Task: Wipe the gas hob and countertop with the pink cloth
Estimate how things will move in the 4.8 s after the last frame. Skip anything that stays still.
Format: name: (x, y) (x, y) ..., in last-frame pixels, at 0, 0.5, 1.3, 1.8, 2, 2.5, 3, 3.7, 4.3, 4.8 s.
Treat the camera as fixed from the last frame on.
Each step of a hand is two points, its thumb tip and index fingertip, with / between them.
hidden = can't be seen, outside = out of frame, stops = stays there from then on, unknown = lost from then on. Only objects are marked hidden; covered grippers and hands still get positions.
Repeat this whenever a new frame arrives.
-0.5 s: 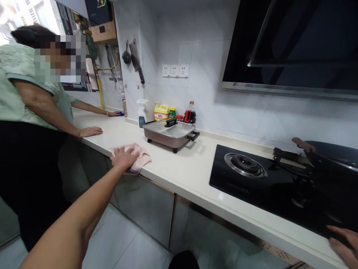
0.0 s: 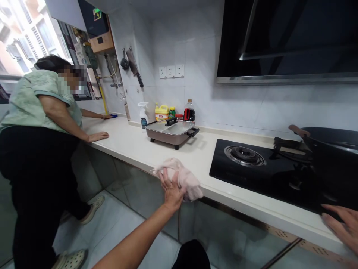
pink cloth: (179, 179) (166, 172) (275, 213) (257, 213) (225, 195) (245, 199) outside (286, 215) outside (337, 212)
left hand: (181, 182)/(174, 172) (159, 176)/(163, 159) (273, 215)/(278, 202) (226, 192)/(229, 180) (201, 163)/(199, 159) (201, 164)/(197, 165) (202, 165)/(198, 166) (203, 166)/(200, 166) stops

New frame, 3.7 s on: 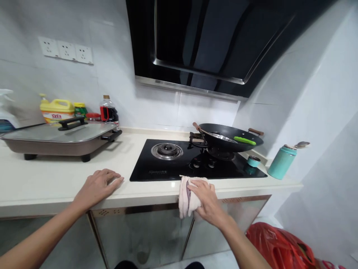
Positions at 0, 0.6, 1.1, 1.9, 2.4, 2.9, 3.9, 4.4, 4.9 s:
pink cloth: (190, 195) (225, 174) (216, 178) (196, 187) (205, 185) (188, 196) (131, 199) (155, 199) (205, 191)
left hand: (121, 179)/(121, 179) (123, 181)/(121, 181) (123, 180)/(120, 181) (122, 180)/(120, 181) (121, 180)/(120, 182) (122, 181)/(121, 182) (107, 171)/(110, 170) (110, 171)/(112, 178) (114, 172)/(115, 178)
right hand: (199, 206)/(187, 188) (228, 168)/(228, 168) unknown

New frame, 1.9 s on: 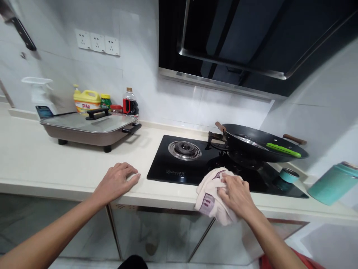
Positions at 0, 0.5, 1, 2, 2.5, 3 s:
pink cloth: (216, 196) (225, 195) (207, 206) (147, 198) (171, 203) (227, 203)
left hand: (139, 176)/(137, 177) (139, 176)/(137, 177) (139, 177)/(138, 178) (126, 165)/(128, 164) (129, 166)/(130, 172) (132, 167)/(132, 172)
right hand: (221, 189)/(221, 184) (215, 170)/(224, 170) (202, 185)/(198, 180) (129, 186)/(126, 176) (159, 212)/(160, 189) (225, 190)/(229, 185)

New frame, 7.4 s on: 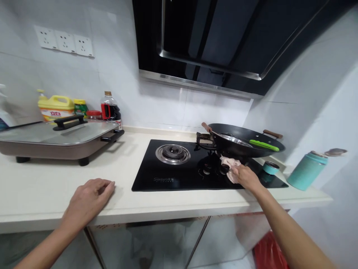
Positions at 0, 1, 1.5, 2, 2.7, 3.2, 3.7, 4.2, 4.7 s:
pink cloth: (232, 169) (213, 159) (214, 169) (211, 181) (261, 194) (228, 194) (191, 168) (192, 175) (251, 192)
right hand: (232, 170)/(231, 170) (220, 157)/(221, 149) (220, 174)/(219, 172) (209, 180)/(217, 167) (260, 190)/(257, 181) (227, 194)/(227, 185) (186, 163)/(186, 150) (186, 176)/(184, 167) (253, 195)/(252, 188)

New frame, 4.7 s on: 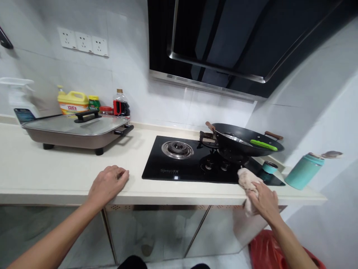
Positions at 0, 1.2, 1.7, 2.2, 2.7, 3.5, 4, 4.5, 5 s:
pink cloth: (249, 188) (187, 173) (182, 169) (129, 190) (190, 196) (263, 195) (213, 194) (168, 190) (171, 193)
left hand: (127, 172)/(126, 178) (125, 170)/(126, 175) (126, 170)/(127, 174) (115, 163)/(119, 165) (122, 166)/(121, 171) (127, 166)/(125, 171) (128, 166)/(126, 171) (175, 219)/(183, 203) (172, 209)/(181, 189)
right hand: (251, 190)/(250, 184) (209, 165)/(211, 157) (176, 163)/(183, 156) (119, 198)/(121, 182) (190, 203)/(193, 185) (269, 203)/(269, 187) (217, 201)/(215, 185) (166, 193)/(161, 183) (227, 202)/(228, 181)

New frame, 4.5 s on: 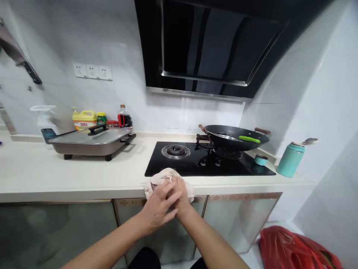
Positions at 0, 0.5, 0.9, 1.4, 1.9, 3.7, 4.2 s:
pink cloth: (168, 185) (171, 189) (187, 189) (189, 191) (99, 197) (40, 200) (106, 195)
left hand: (174, 207)/(179, 193) (173, 202)/(179, 184) (201, 198)/(202, 185) (202, 193)/(204, 188) (109, 200)/(113, 187) (54, 207)/(64, 187) (116, 204)/(122, 186)
right hand: (167, 188)/(162, 181) (223, 195)/(223, 176) (226, 194)/(224, 177) (231, 194)/(226, 178) (231, 195)/(226, 178) unknown

